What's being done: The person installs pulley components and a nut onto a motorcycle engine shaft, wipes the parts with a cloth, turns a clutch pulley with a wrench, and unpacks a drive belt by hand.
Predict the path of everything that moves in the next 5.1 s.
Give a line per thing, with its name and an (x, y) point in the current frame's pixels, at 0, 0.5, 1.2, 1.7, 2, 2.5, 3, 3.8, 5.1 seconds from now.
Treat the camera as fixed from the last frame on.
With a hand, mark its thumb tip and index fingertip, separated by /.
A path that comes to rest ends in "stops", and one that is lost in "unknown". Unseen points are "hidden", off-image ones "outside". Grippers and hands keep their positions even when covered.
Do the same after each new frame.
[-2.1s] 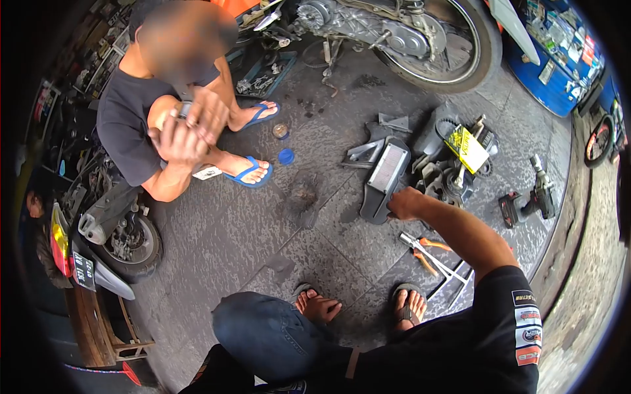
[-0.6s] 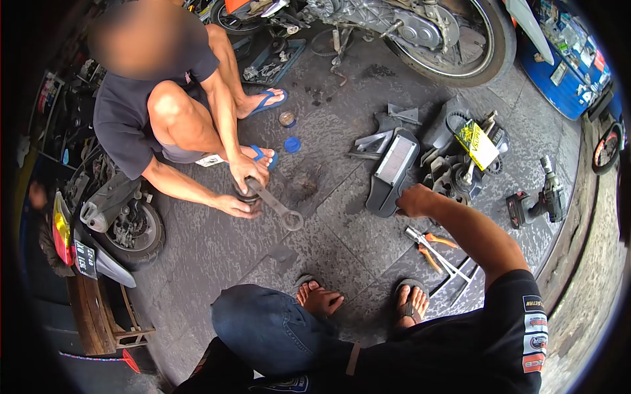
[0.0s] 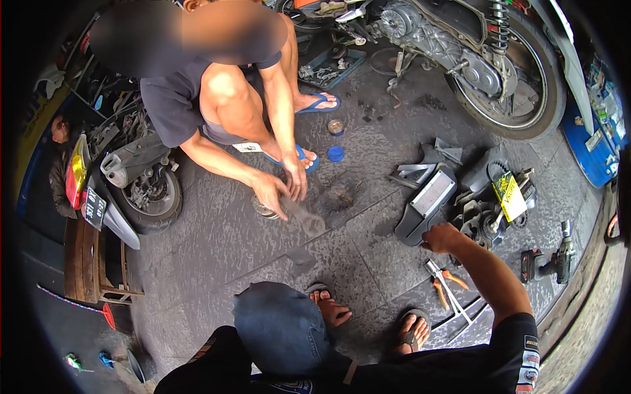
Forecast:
large silver ring wrench: (302, 216) (331, 62) hidden hidden hidden hidden hidden hidden hidden
black toothed drive belt: (501, 177) (501, 177) (501, 177) (501, 177) (501, 177) (501, 177) (501, 177) (351, 71) (352, 79)
yellow cardboard belt sleeve: (504, 188) (504, 188) (504, 188) (504, 188) (504, 188) (504, 188) (504, 188) (337, 79) (314, 77)
yellow and white packaging card: (512, 201) (512, 201) (512, 201) (512, 201) (512, 201) (512, 201) (512, 201) (347, 74) hidden
right hand: (423, 249)/(431, 241) (421, 248)/(429, 242) (412, 245)/(420, 240) stops

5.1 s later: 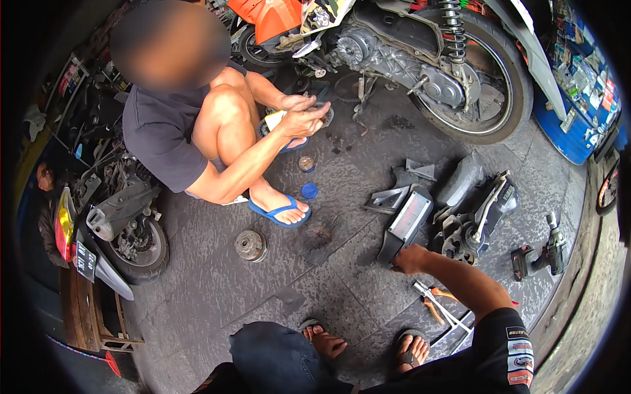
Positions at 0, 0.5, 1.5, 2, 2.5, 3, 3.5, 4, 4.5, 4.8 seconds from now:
black toothed drive belt: (314, 116) (320, 116) (316, 113) (315, 98) (313, 105) (306, 105) (326, 88) (324, 94) stops
yellow cardboard belt sleeve: (276, 120) (277, 122) (293, 114) (303, 100) (295, 111) (295, 113) (296, 106) (289, 114) (292, 115) (300, 113)
yellow and white packaging card: hidden hidden (314, 121) (302, 130) (330, 143) (356, 155) (365, 149) stops
left hand: (348, 343)/(342, 344) (348, 343)/(342, 344) (348, 344)/(343, 343) (348, 345)/(343, 344) (345, 345)/(344, 344) (341, 347)/(342, 346) (334, 355)/(335, 352) (328, 353)/(329, 351) (319, 348)/(321, 346) (324, 335)/(325, 333)
right hand: (394, 271)/(400, 264) (393, 271)/(402, 264) (394, 272)/(402, 264) (395, 271)/(401, 263) (398, 273)/(405, 266) (394, 262)/(405, 257) (436, 267)/(445, 263) (409, 248)/(422, 243) (375, 231)/(385, 224) (373, 216)/(380, 209)

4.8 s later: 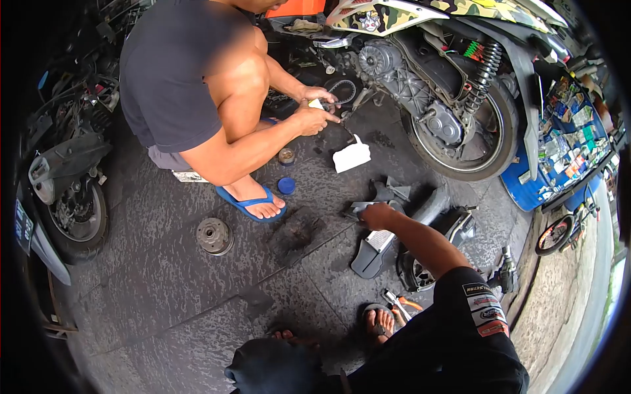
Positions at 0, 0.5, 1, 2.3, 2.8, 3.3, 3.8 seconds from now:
black toothed drive belt: (333, 97) (328, 97) (334, 94) (317, 103) (335, 84) (345, 104) (335, 101)
yellow cardboard belt sleeve: (315, 104) (319, 106) (319, 106) (325, 140) (333, 181) stops
left hand: (304, 341)/(303, 339) (313, 317)/(311, 317) (314, 310)/(312, 310) (315, 325)/(313, 323) (315, 329)/(314, 327) (314, 340)/(311, 338) (320, 340)/(314, 337)
right hand: (361, 225)/(366, 219) (364, 100)/(370, 89) (363, 76)/(375, 62) (363, 85)/(372, 69) (376, 225)/(377, 222) (358, 279)/(356, 274) (360, 284)/(357, 279)

